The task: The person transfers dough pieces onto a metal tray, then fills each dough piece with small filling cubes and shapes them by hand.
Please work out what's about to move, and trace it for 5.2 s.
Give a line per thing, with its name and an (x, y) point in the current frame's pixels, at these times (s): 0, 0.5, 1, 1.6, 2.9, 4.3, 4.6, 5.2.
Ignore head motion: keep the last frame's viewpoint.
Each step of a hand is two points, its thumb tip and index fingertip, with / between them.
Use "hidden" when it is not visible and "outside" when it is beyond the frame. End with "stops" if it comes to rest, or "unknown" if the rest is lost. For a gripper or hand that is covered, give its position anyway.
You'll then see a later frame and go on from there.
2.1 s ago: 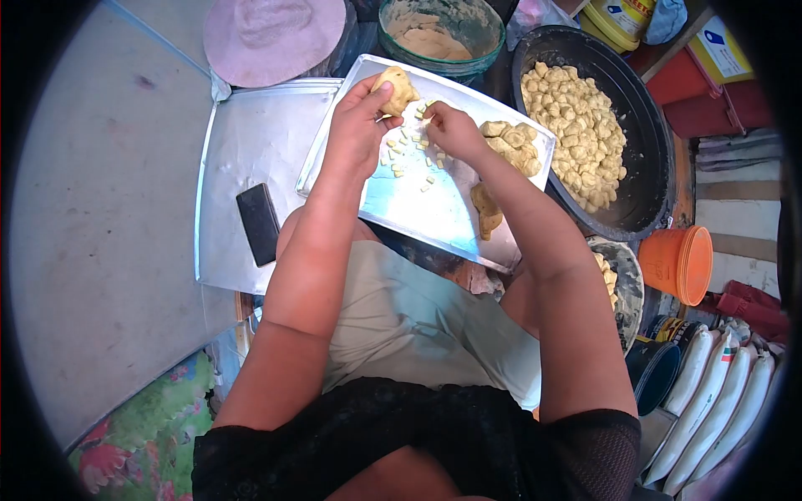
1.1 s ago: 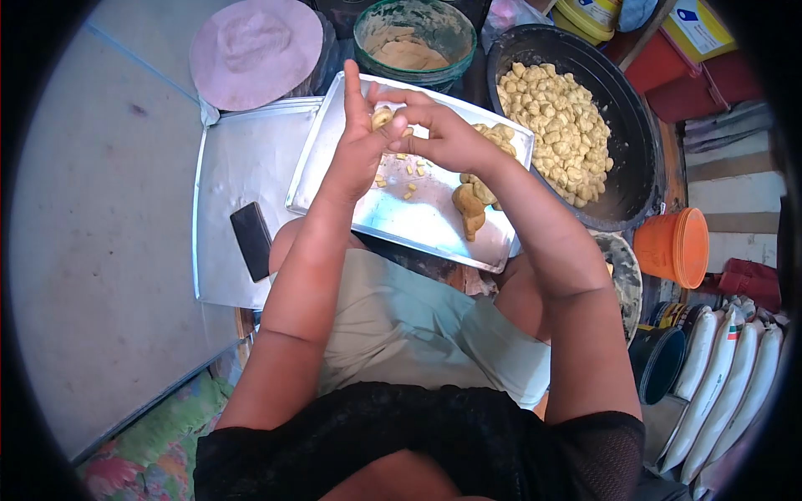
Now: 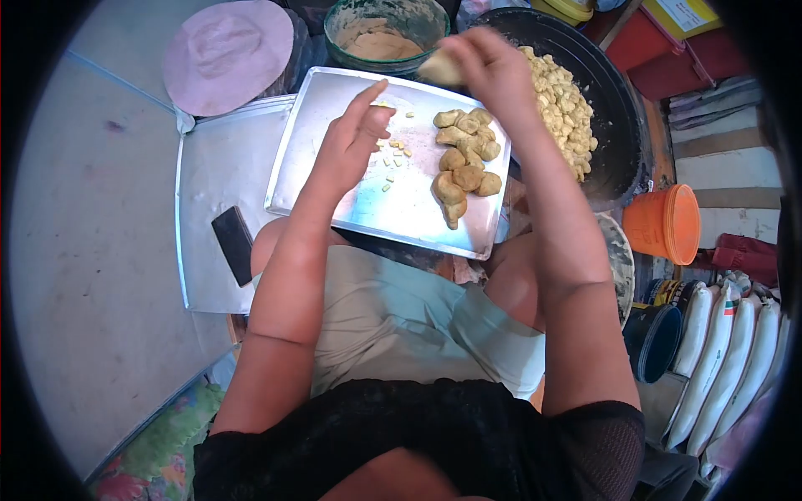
yellow dough piece: (480, 116) (480, 115) (360, 108) (348, 99) (364, 105) hidden hidden hidden
yellow dough piece: (467, 124) (467, 124) hidden hidden hidden (364, 103) (331, 96) (343, 105)
yellow dough piece: (447, 119) (447, 119) hidden hidden hidden (420, 123) (422, 131) (427, 151)
left hand: (382, 109)/(387, 97) (362, 95)/(366, 90) (357, 104)/(359, 93) (337, 98)/(345, 87) (363, 109)/(360, 79) (371, 97)/(373, 89) (316, 98)/(325, 77) (335, 94)/(341, 88)
right hand: (444, 46)/(450, 44) (480, 116)/(483, 107) (400, 128)/(398, 122) (382, 84)/(380, 74) (368, 118)/(361, 87) (410, 112)/(405, 89) (421, 150)/(419, 143) (413, 118)/(408, 114)

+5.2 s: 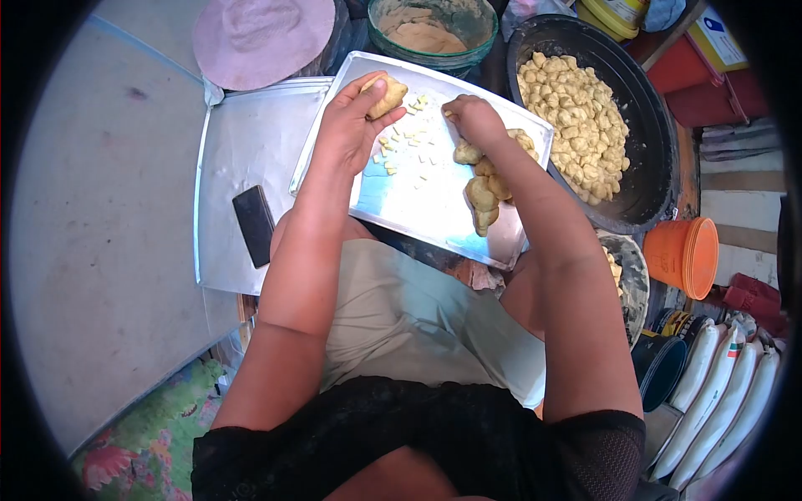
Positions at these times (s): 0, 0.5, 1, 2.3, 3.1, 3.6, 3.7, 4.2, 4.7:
yellow dough piece: (385, 95) (395, 89) (393, 95) (596, 56) hidden hidden hidden hidden hidden
yellow dough piece: (466, 153) (466, 153) (466, 153) (466, 153) (394, 96) (374, 87) (376, 90) (400, 92) (391, 93)
small pale filling cube: (447, 114) (414, 64) hidden hidden hidden hidden hidden hidden hidden
small pale filling cube: hidden hidden hidden hidden (434, 160) (431, 156) (433, 153) (414, 77) hidden
left hand: (380, 83)/(386, 77) (388, 87)/(395, 69) (385, 87)/(395, 72) (427, 111)/(428, 101) (400, 99)/(392, 86) (367, 86)/(370, 73) (369, 89)/(372, 74) (395, 91)/(397, 76) (390, 88)/(392, 73)
right hand: (453, 117)/(448, 111) (416, 74)/(408, 60) (414, 93)/(411, 80) (561, 50)/(573, 44) (432, 128)/(433, 126) (434, 163)/(432, 155) (434, 158)/(433, 149) (419, 85)/(420, 76) (403, 105)/(404, 82)

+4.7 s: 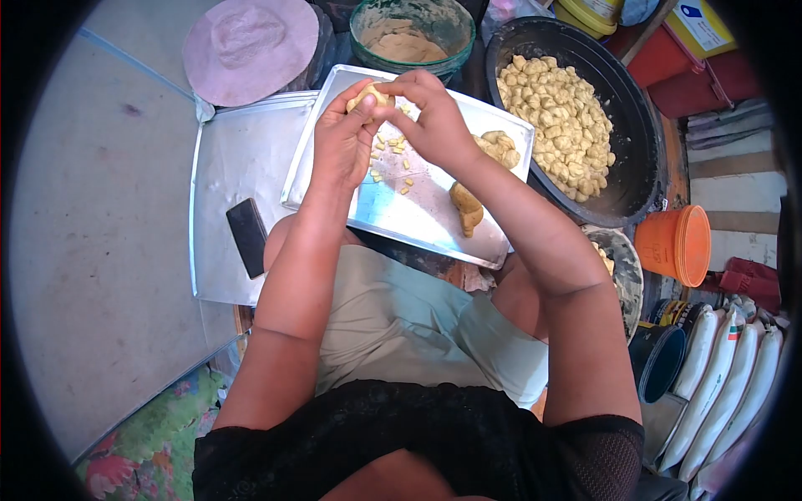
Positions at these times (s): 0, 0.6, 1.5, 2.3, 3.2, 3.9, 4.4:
yellow dough piece: (370, 103) (452, 89) hidden hidden hidden hidden hidden
long yellow dough piece: (476, 146) (476, 146) (460, 115) (350, 104) (372, 105) (373, 150) (414, 115)
small pale filling cube: hidden hidden hidden (407, 136) (393, 70) hidden hidden
left hand: (368, 98)/(371, 84) (359, 86)/(364, 66) (420, 112)/(424, 105) (343, 92)/(350, 81) (364, 94)/(372, 81) (366, 98)/(332, 65) (401, 113)/(398, 96)
right hand: (381, 113)/(382, 91) (442, 78)/(441, 67) (459, 90)/(465, 85) (415, 138)/(410, 135) (396, 78)/(395, 66) (369, 157)/(365, 144) (401, 110)/(404, 101)

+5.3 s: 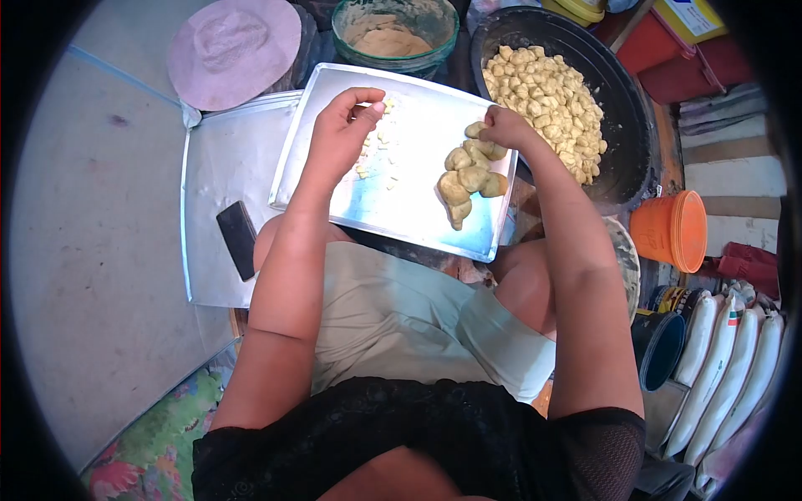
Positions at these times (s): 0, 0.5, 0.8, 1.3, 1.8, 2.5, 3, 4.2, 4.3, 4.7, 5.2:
yellow dough piece: (479, 130) (358, 94) (329, 95) (327, 94) (326, 97) (331, 99) (349, 98) (390, 110) (399, 108) (548, 71) hidden
small round dough piece: (497, 150) (497, 150) (497, 150) (497, 150) (497, 150) (497, 150) (497, 150) (497, 150) (497, 150) (497, 150) (418, 116)
small pale filling cube: hidden hidden hidden hidden hidden (374, 140) (354, 80) hidden hidden hidden hidden
left hand: (382, 107)/(382, 97) (352, 95)/(353, 78) (323, 89)/(324, 74) (318, 85)/(326, 77) (326, 90)/(327, 78) (330, 94)/(334, 79) (349, 93)/(356, 75) (378, 110)/(379, 92) (383, 109)/(388, 92) (386, 117)/(390, 98) (400, 109)/(408, 98)
right hand: (481, 135)/(486, 123) (391, 99)/(395, 103) (400, 160)/(400, 154) (393, 142)/(389, 137) (404, 111)/(404, 104) (379, 141)/(378, 134) (360, 85)/(359, 75) (383, 128)/(377, 63) (388, 118)/(380, 86) (532, 68)/(547, 46) (434, 113)/(435, 104)

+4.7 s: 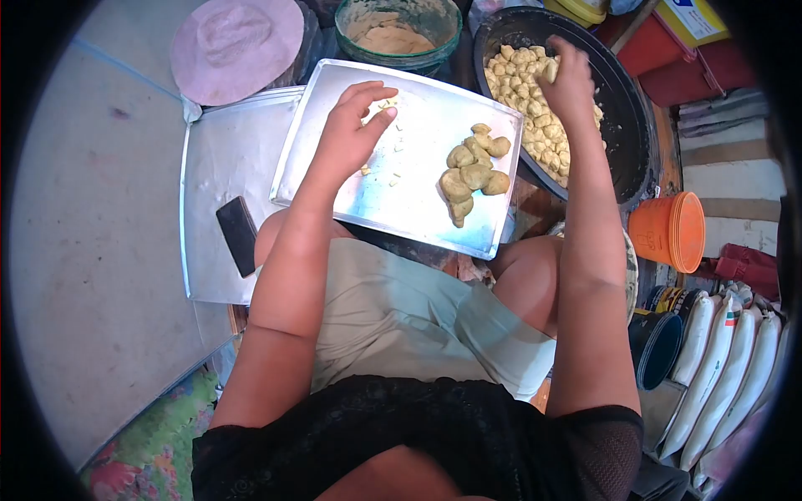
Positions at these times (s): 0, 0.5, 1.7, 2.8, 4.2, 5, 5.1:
small round dough piece: (500, 147) (424, 113) (361, 84) (513, 40) hidden hidden hidden
yellow dough piece: (481, 135) (481, 135) (481, 135) (481, 135) (329, 87) stops
left hand: (392, 113)/(395, 94) (406, 105)/(414, 95) (354, 87)/(360, 70) (381, 99)/(385, 89) (312, 82)/(307, 78) (313, 83)/(314, 75) (315, 83)/(315, 77)
right hand: (536, 68)/(551, 47) (440, 110)/(440, 101) (380, 86)/(380, 70) (524, 30)/(526, 37) (370, 177)/(363, 171) (416, 122)/(408, 116) (411, 132)/(404, 128)

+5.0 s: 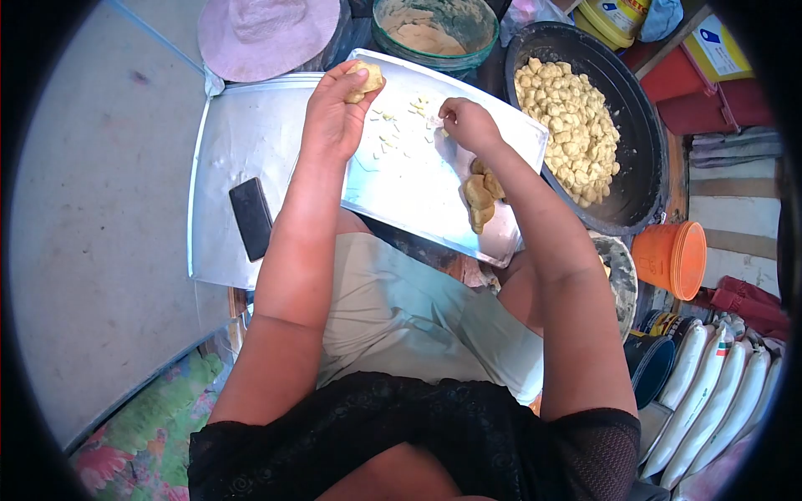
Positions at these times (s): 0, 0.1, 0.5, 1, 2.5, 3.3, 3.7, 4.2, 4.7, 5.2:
yellow dough piece: (365, 80) (366, 81) (375, 82) (393, 89) (569, 76) hidden hidden hidden hidden hidden
round tan dough piece: (520, 195) (520, 195) (520, 195) (520, 195) (520, 195) (524, 182) (422, 109) (341, 78) (348, 74) (351, 74)
small pale filling cube: hidden (430, 132) (428, 83) hidden hidden hidden hidden hidden hidden hidden
left hand: (358, 71)/(358, 63) (359, 71)/(359, 65) (372, 74)/(374, 59) (391, 79)/(388, 62) (444, 101)/(435, 79) (410, 87)/(407, 83) (410, 83)/(435, 84) (328, 69)/(339, 58) (341, 70)/(347, 57) (344, 70)/(349, 58)
right hand: (448, 124)/(440, 117) (442, 134)/(435, 128) (433, 85)/(436, 86) (397, 98)/(398, 80) (569, 76)/(581, 63) (527, 191)/(522, 174) (427, 112)/(431, 91) (385, 158)/(380, 156) (414, 150)/(412, 145) (393, 158)/(389, 152)

